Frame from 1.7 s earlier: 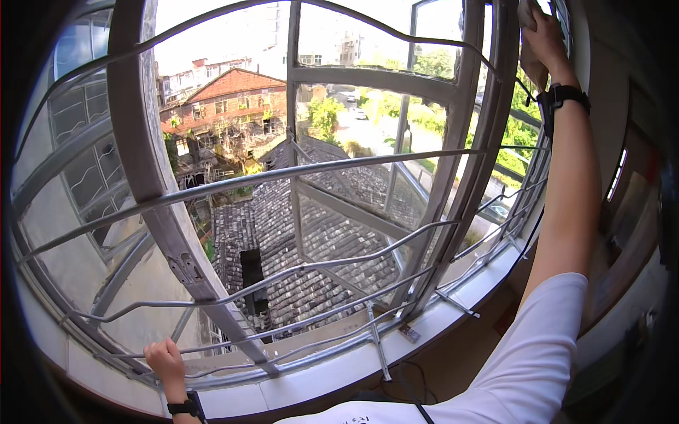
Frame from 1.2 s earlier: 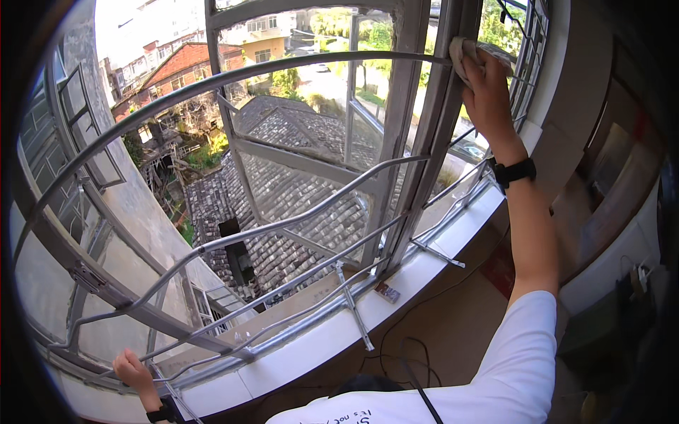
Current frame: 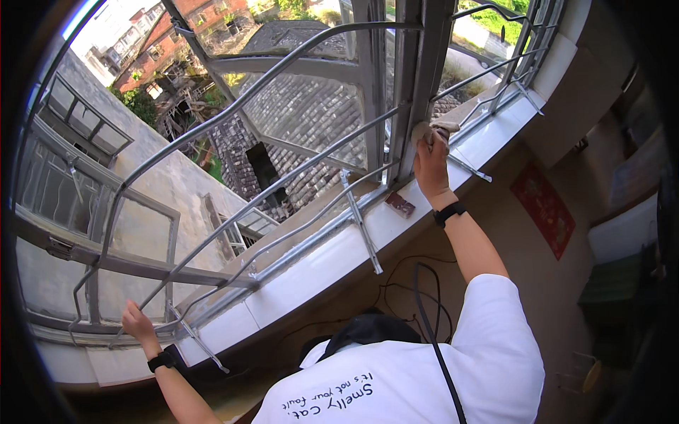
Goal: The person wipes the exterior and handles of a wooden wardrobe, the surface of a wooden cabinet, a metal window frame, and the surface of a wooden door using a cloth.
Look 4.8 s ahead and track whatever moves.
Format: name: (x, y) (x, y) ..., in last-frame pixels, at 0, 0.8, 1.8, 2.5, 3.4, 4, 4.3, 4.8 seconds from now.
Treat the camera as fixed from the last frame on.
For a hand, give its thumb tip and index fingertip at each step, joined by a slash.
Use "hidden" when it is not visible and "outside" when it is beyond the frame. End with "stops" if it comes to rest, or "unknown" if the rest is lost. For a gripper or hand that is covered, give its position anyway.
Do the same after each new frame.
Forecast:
gray cleaning cloth: (431, 131) (420, 158) (415, 221) (394, 243) outside (185, 418) outside (202, 412)
yellow wooden door: hidden (223, 403) (223, 403) (223, 403) (223, 403) (223, 403) outside outside
left hand: (130, 302)/(133, 305) (129, 311)/(125, 301) (128, 311)/(123, 303) (128, 301)/(127, 298) outside outside outside outside
right hand: (421, 152)/(417, 134) (417, 175)/(418, 154) (418, 204)/(413, 194) (400, 255)/(385, 242) outside/(202, 423) (182, 417)/(172, 412) outside (184, 419)/(192, 420)

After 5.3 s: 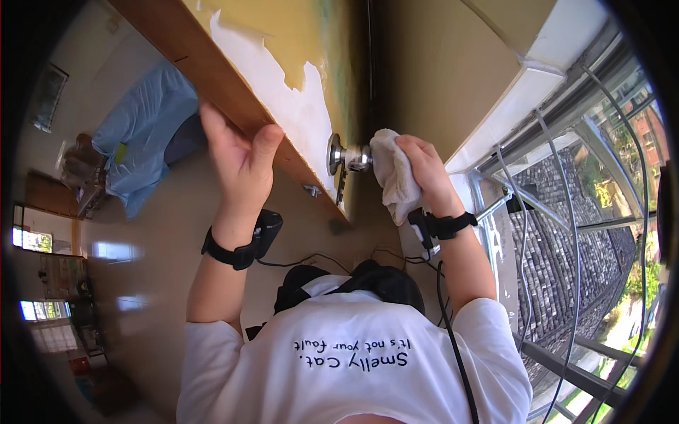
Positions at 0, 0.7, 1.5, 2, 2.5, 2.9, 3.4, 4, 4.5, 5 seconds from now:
gray cleaning cloth: (394, 173) (244, 213) (323, 202) (322, 157) (336, 214) (304, 38) (365, 101) outside outside (378, 32)
yellow wooden door: (271, 90) (313, 57) (330, 65) (338, 77) (336, 84) (346, 54) (353, 2) outside (332, 5) outside
left hand: (264, 124)/(222, 83) (235, 195)/(250, 193) (334, 157)/(343, 162) (321, 167)/(324, 153) (346, 186)/(350, 189) (298, 69)/(309, 50) (370, 108)/(371, 98) outside outside (380, 80)/(383, 62)
right hand: (401, 140)/(389, 143) (366, 181)/(362, 159) (357, 106)/(429, 40) (362, 130)/(464, 66) (382, 124)/(462, 66) (339, 130)/(447, 68) (332, 138)/(446, 79) (344, 129)/(440, 68) (375, 130)/(471, 82) (418, 127)/(497, 80)

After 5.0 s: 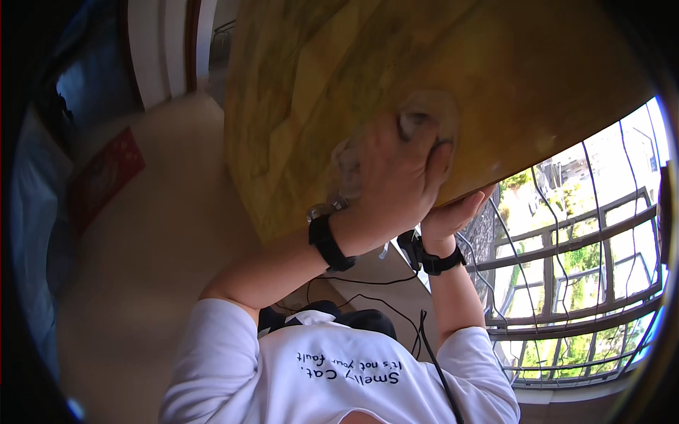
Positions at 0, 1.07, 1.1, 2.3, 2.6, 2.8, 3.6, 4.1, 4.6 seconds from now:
gray cleaning cloth: (419, 119) (356, 81) (348, 89) (241, 62) outside outside (237, 63) outside outside
yellow wooden door: (403, 74) (422, 118) (436, 112) (379, 92) (391, 87) (388, 83) (384, 97) (419, 97) (378, 97)
left hand: (433, 161)/(428, 146) (351, 111)/(364, 84) (364, 118)/(372, 90) (248, 60)/(247, 60) (292, 11)/(290, 5) outside (241, 65)/(241, 59) outside outside
right hand: (483, 195)/(486, 153) (493, 207)/(488, 167) (494, 209)/(488, 169) (491, 248)/(492, 236) (492, 257)/(493, 245) (492, 257)/(493, 246) (499, 260)/(503, 250) (486, 253)/(489, 243) (484, 247)/(485, 237)

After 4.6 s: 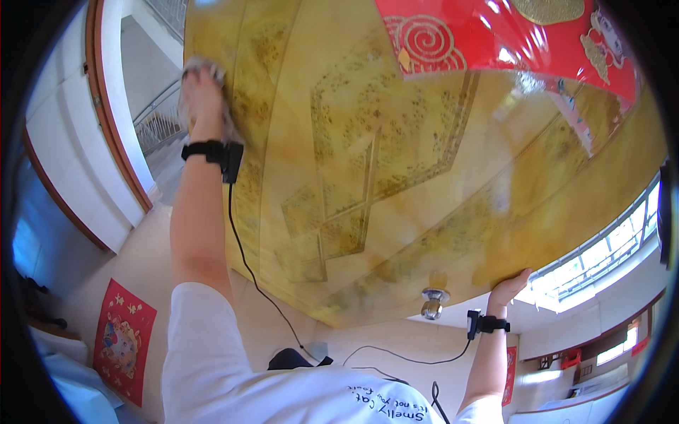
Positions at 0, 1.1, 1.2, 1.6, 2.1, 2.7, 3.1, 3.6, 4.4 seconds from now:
gray cleaning cloth: (204, 87) (270, 239) (268, 242) (222, 152) (281, 254) (359, 274) (443, 207) (481, 163) (514, 181)
yellow wooden door: (393, 170) (386, 200) (386, 200) (379, 209) (388, 210) (390, 208) (363, 198) (431, 238) (371, 181)
left hand: (207, 75)/(202, 68) (275, 238)/(272, 235) (271, 240)/(270, 238) (242, 163)/(231, 153) (289, 247)/(283, 246) (377, 288)/(384, 283) (459, 250)/(465, 237) (507, 199)/(512, 181) (516, 241)/(524, 234)
right hand: (529, 268)/(522, 254) (541, 266)/(537, 251) (540, 265)/(537, 251) (541, 266)/(536, 251) (539, 265)/(537, 253) (535, 267)/(529, 251) (529, 264)/(522, 247) (526, 261)/(518, 247) (511, 250)/(509, 239)

